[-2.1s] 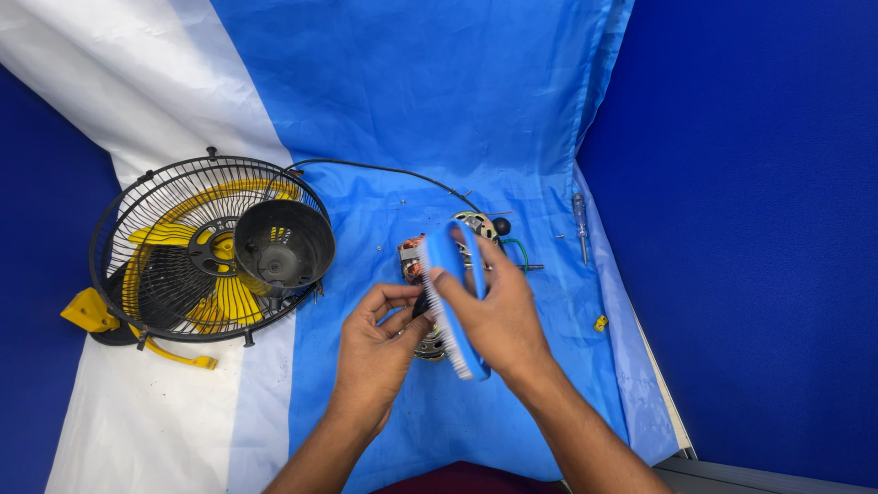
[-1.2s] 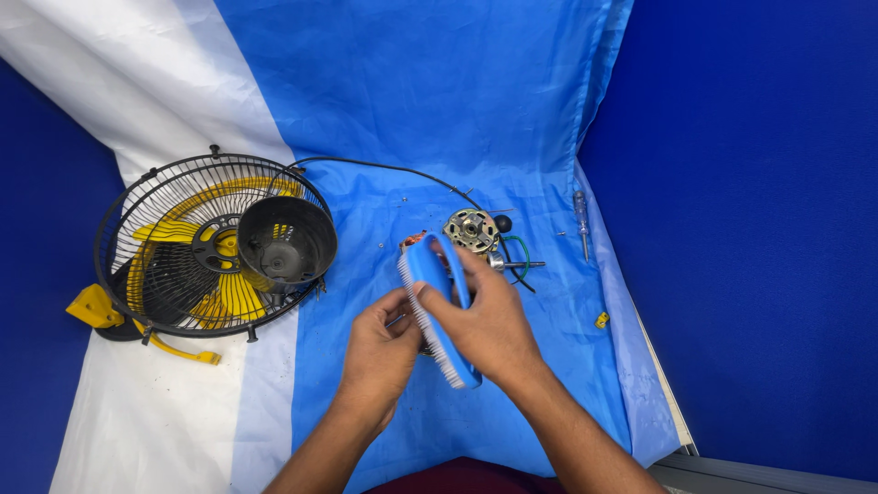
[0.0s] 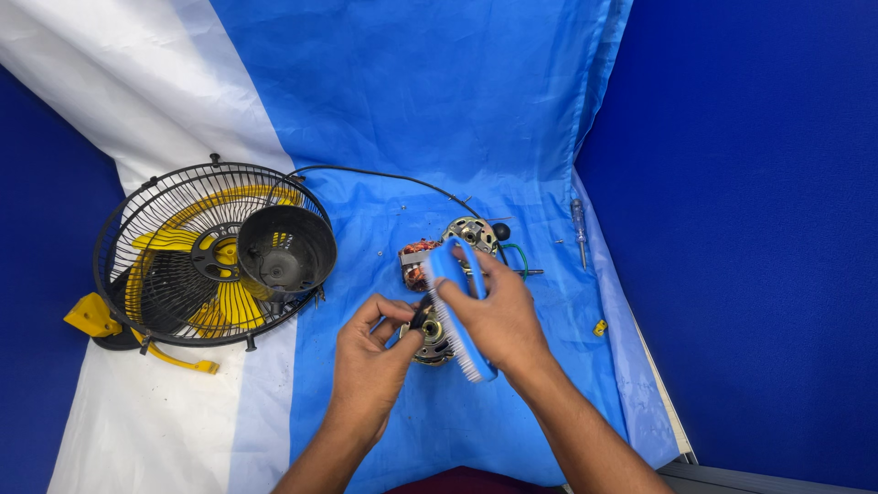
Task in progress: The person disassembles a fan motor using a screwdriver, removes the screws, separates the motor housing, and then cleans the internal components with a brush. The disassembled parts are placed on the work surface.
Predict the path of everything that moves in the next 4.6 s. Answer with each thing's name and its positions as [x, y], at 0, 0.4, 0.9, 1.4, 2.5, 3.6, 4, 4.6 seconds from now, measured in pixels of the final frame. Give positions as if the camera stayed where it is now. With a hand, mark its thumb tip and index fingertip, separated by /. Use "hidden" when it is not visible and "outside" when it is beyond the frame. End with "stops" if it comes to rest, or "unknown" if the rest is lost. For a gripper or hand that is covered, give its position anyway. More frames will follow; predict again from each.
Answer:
blue scrub brush with white bristles: [458, 310] [457, 308] [432, 314] [451, 312] [428, 322] [440, 315] [452, 317] [443, 324]
round black plastic fan cap with logo: [421, 312] [420, 307] [401, 314] [411, 314] hidden [401, 313] [409, 309] [400, 301]
left hand: [423, 334]/[413, 321] [421, 336]/[407, 323] [409, 326]/[392, 318] [416, 333]/[400, 323] [408, 324]/[390, 320] [406, 328]/[388, 320] [410, 328]/[394, 315] [399, 301]/[386, 282]
right hand: [435, 283]/[451, 246] [432, 278]/[449, 238] [414, 296]/[420, 250] [426, 290]/[442, 248] [407, 305]/[416, 255] [418, 293]/[434, 249] [440, 281]/[447, 261] [434, 283]/[435, 261]

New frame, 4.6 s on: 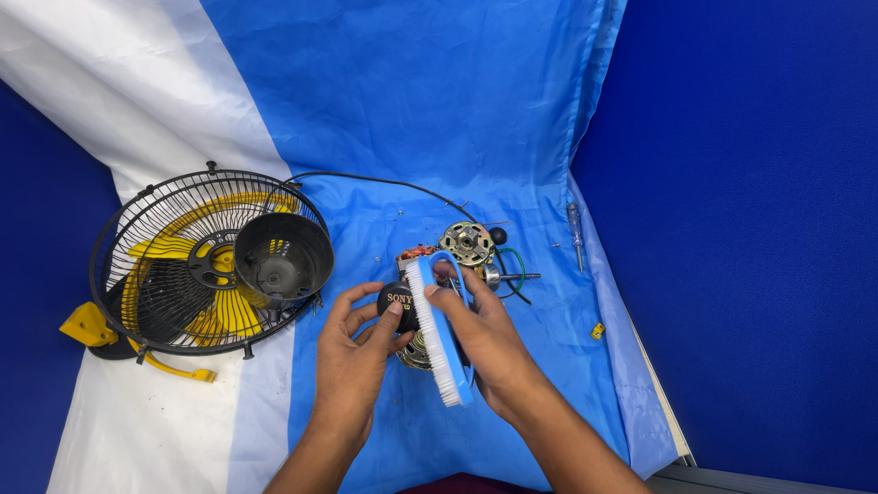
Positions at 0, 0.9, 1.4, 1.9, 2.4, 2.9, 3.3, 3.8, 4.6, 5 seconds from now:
blue scrub brush with white bristles: [440, 328] [449, 312] [423, 324] [441, 320] [439, 326] [439, 313] [452, 312] [418, 321] [442, 312] [445, 313]
left hand: [397, 305]/[384, 287] [409, 319]/[389, 317] [403, 326]/[386, 316] [402, 316]/[381, 316] [405, 309]/[384, 302] [430, 333]/[432, 304] [423, 325]/[422, 298] [420, 327]/[426, 310] [425, 321]/[420, 298] [420, 319]/[415, 301]
right hand: [431, 287]/[432, 266] [422, 284]/[448, 247] [409, 301]/[427, 256] [419, 290]/[429, 263] [428, 289]/[434, 264] [413, 295]/[438, 239] [427, 289]/[451, 246] [401, 307]/[421, 252] [424, 288]/[449, 241] [426, 290]/[454, 243]

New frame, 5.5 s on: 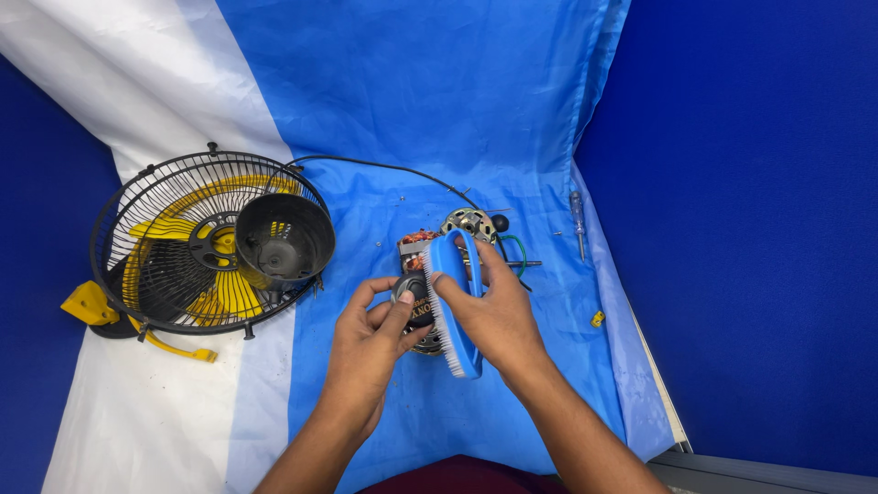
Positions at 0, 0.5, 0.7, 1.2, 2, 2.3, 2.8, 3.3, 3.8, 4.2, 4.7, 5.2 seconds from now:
blue scrub brush with white bristles: [453, 303] [440, 317] [430, 314] [414, 317] [416, 312] [418, 314] [415, 323] [403, 326] [418, 321] [414, 322] [415, 326] [396, 330]
round black plastic fan cap with logo: [413, 298] [410, 306] [399, 301] [391, 307] [378, 316] [381, 316] [367, 300] [361, 299] [375, 306] [371, 309] [360, 300] [346, 290]
left hand: [407, 293]/[413, 287] [406, 292]/[420, 278] [380, 289]/[422, 297] [377, 286]/[406, 273] [362, 273]/[394, 263] [364, 272]/[397, 262] [343, 261]/[381, 255] [341, 262]/[381, 249] [348, 273]/[376, 249] [351, 268]/[370, 247] [326, 267]/[354, 243] [321, 257]/[355, 235]
right hand: [431, 277]/[448, 238] [432, 275]/[435, 254] [416, 281]/[427, 250] [398, 305]/[414, 245] [397, 334]/[404, 270] [400, 333]/[405, 272] [393, 341]/[399, 283] [381, 343]/[389, 282] [389, 313]/[405, 278] [387, 311]/[398, 276] [384, 316]/[397, 282] [368, 339]/[381, 309]

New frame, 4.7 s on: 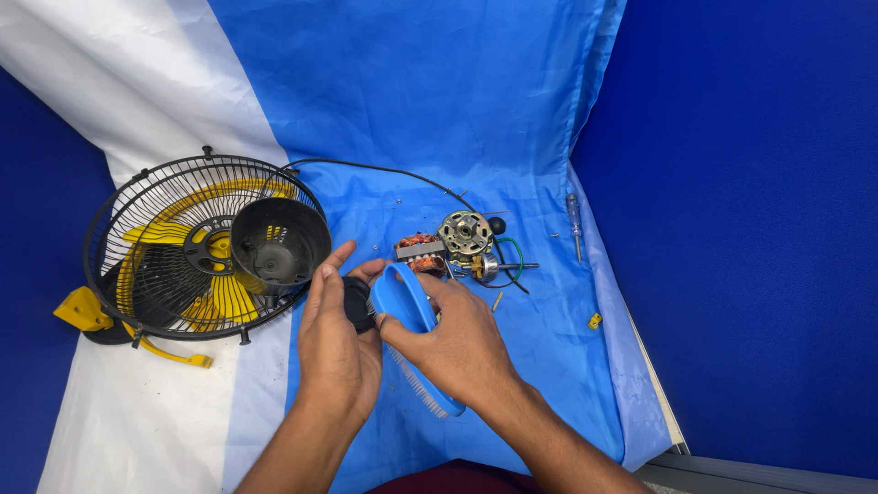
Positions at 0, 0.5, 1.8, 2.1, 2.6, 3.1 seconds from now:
blue scrub brush with white bristles: [412, 331] [392, 336] [410, 330] [405, 324] stops
round black plastic fan cap with logo: [357, 305] [343, 295] [361, 319] stops
left hand: [323, 272]/[351, 247] [317, 262]/[352, 239] [334, 280]/[379, 272] [346, 282]/[390, 269] [350, 284]/[396, 280] [335, 279]/[386, 263]
right hand: [381, 321]/[395, 286] [364, 345]/[377, 315] [383, 340]/[394, 307] [378, 339]/[388, 292] [385, 334]/[391, 281] [385, 328]/[400, 284]

